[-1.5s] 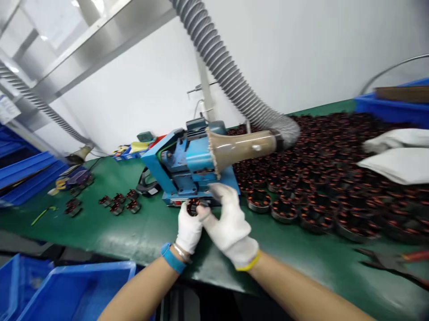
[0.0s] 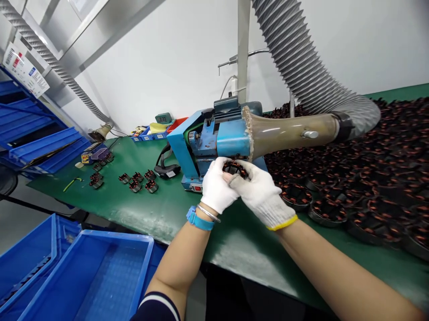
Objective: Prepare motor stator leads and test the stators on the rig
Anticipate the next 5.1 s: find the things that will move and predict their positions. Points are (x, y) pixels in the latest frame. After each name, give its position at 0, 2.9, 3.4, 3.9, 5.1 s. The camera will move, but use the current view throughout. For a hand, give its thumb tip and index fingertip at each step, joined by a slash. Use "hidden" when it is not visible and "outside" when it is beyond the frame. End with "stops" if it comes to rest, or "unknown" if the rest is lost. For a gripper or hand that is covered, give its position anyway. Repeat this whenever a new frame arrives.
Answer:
black stator with copper windings: (235, 170) (232, 178) (229, 174) (236, 179) (237, 180)
right hand: (224, 174)/(227, 164) (225, 186)/(232, 166) (223, 183)/(230, 162) (227, 188)/(237, 164) (230, 183)/(237, 166)

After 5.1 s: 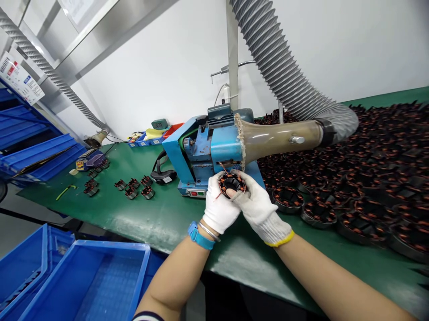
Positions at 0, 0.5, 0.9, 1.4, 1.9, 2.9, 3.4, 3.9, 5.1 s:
black stator with copper windings: (232, 185) (224, 178) (224, 179) (223, 179) (223, 177) (220, 176) (221, 174) (229, 189) (224, 187)
left hand: (245, 193)/(226, 174) (232, 181)/(218, 171) (235, 183)/(218, 171) (233, 182)/(217, 172) (234, 183)/(218, 172) (223, 181)/(215, 173) (233, 179)/(215, 171) (242, 195)/(219, 180) (243, 193)/(215, 179)
right hand: (225, 188)/(232, 171) (218, 177)/(223, 166) (220, 179)/(225, 165) (217, 178)/(222, 166) (219, 179)/(223, 166) (214, 183)/(218, 167) (218, 178)/(217, 168) (243, 178)/(230, 175) (238, 195)/(230, 174)

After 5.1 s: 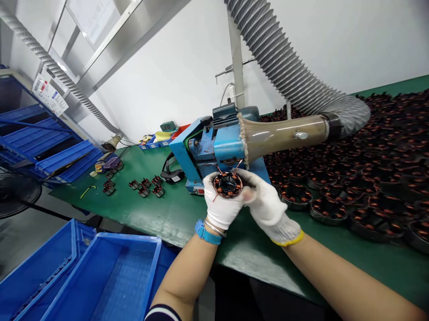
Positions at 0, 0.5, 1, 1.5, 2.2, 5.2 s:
black stator with copper windings: (227, 185) (224, 180) (234, 183) (229, 175) (232, 175) (111, 192)
left hand: (246, 189)/(220, 177) (239, 187)/(221, 171) (248, 190)/(224, 169) (237, 183)/(221, 171) (240, 184)/(225, 171) (254, 215)/(244, 196)
right hand: (239, 190)/(233, 172) (230, 185)/(225, 176) (226, 192)/(230, 168) (219, 183)/(221, 169) (222, 182)/(225, 168) (221, 232)/(214, 200)

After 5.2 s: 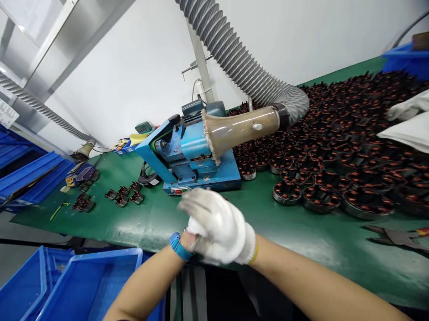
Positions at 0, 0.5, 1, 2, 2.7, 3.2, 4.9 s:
black stator with copper windings: hidden (197, 200) (212, 193) (204, 172) (203, 169) (204, 183) (214, 185)
right hand: (187, 238)/(178, 205) (201, 203)/(200, 194) (191, 194)/(189, 181) (194, 177)/(198, 166) (196, 177)/(200, 164) (197, 190)/(203, 169) (210, 177)/(212, 172)

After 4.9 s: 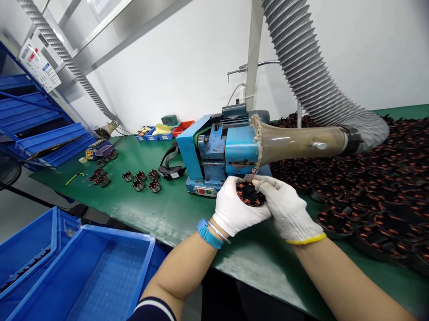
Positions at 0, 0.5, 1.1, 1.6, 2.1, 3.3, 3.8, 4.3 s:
black stator with copper windings: (251, 193) (241, 171) (241, 178) (248, 187) (238, 183) (242, 187) (250, 185) (239, 178)
left hand: (269, 200)/(247, 186) (252, 183)/(240, 172) (258, 190)/(241, 175) (268, 205)/(240, 175) (264, 192)/(235, 169) (262, 199)/(242, 173) (260, 194)/(240, 173) (247, 183)/(232, 169)
right hand: (250, 182)/(250, 178) (233, 176)/(233, 168) (233, 186)/(239, 170) (247, 196)/(254, 164) (282, 175)/(270, 165) (258, 181)/(253, 177) (244, 185)/(252, 171) (226, 181)/(232, 168)

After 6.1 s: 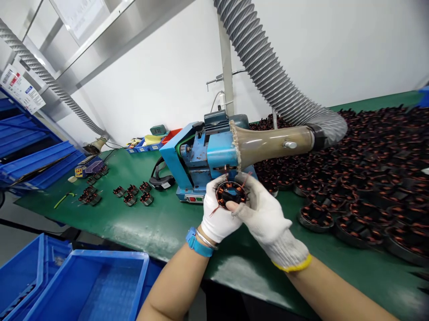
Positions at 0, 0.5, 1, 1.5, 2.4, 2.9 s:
black stator with copper windings: (231, 194) (230, 191) (226, 189) (223, 184) (231, 185) (225, 195)
left hand: (249, 203)/(224, 180) (247, 200)/(222, 182) (238, 196)/(219, 181) (235, 191)/(216, 175) (243, 200)/(228, 177) (248, 208)/(219, 183)
right hand: (225, 204)/(236, 175) (225, 198)/(224, 177) (222, 191)/(221, 178) (218, 187)/(220, 174) (226, 190)/(228, 175) (223, 208)/(220, 187)

